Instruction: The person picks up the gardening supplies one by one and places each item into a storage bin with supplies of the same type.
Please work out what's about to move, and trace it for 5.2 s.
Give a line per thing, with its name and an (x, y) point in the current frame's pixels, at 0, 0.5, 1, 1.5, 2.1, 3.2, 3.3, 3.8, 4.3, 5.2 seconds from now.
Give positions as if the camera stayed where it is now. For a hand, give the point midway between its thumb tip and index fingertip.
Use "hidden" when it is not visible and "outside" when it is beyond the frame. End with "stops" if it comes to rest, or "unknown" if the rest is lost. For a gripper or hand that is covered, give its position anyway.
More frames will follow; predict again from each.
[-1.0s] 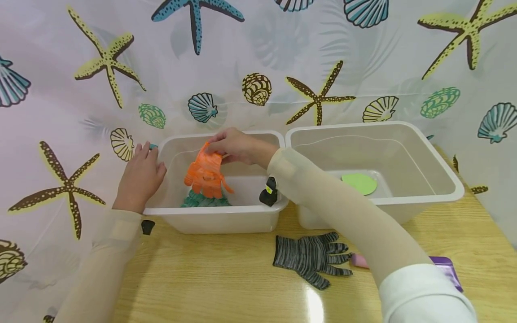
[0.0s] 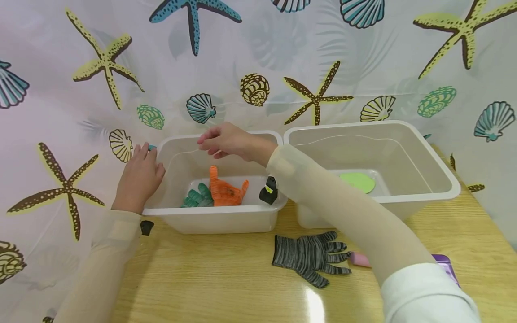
gray and black striped glove: (309, 256) (309, 256) (309, 256) (309, 256) (309, 256) (313, 255) (313, 255) (310, 260) (311, 258) (302, 274)
right hand: (205, 147) (215, 149) (241, 165) (262, 224) (273, 252) (276, 255) (276, 256) (275, 252) (277, 251) unknown

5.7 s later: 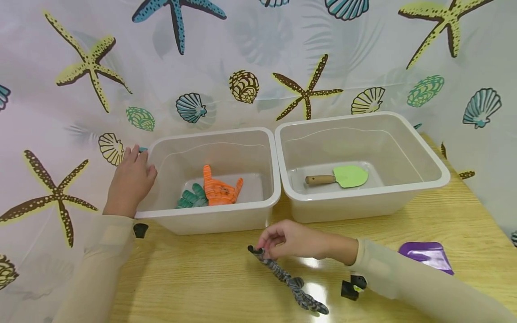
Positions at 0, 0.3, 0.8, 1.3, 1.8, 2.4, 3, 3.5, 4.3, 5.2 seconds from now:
gray and black striped glove: (288, 281) (285, 279) (281, 262) (271, 230) (259, 197) (242, 161) (230, 153) (229, 162) (222, 189) (222, 189)
right hand: (265, 249) (264, 245) (260, 228) (258, 193) (250, 156) (236, 118) (224, 118) (221, 129) (219, 145) (282, 129)

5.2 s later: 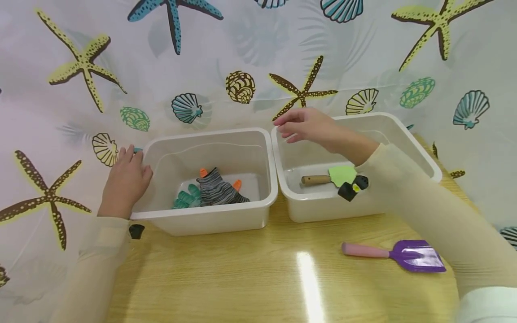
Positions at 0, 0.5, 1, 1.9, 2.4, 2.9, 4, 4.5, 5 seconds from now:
right hand: (279, 129) (365, 114) (403, 119) (393, 124) (395, 124) (395, 127) stops

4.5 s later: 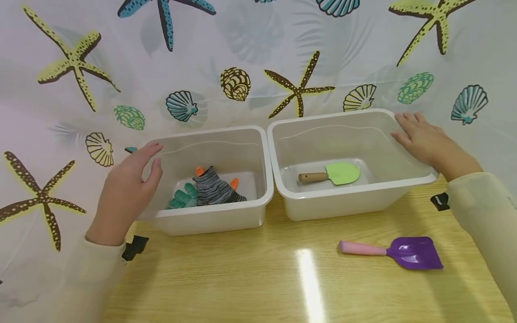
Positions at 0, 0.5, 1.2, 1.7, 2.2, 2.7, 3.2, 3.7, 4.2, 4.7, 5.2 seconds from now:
purple shovel with pink handle: (390, 252) (390, 252) (390, 252) (390, 252) (390, 252) (391, 252) (391, 252) (392, 254) (394, 255) (387, 268) (382, 267)
left hand: (168, 153) (211, 177) (298, 241) (330, 241) (350, 243) (362, 245) (360, 248) (366, 257) (366, 260) (358, 267) (348, 269)

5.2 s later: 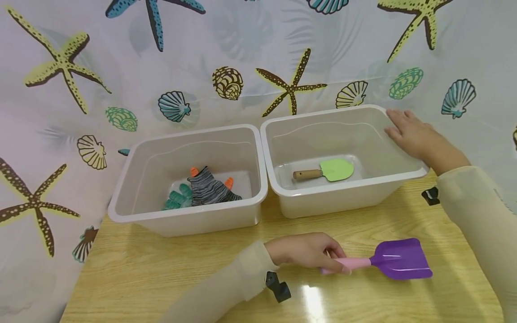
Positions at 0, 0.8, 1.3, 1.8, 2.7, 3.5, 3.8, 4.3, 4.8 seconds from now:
purple shovel with pink handle: (376, 261) (379, 240) (368, 189) (361, 149) (349, 140) (339, 177) (346, 180) stops
left hand: (342, 264) (338, 252) (334, 212) (339, 174) (340, 158) (338, 170) (325, 153) (317, 149) (292, 140)

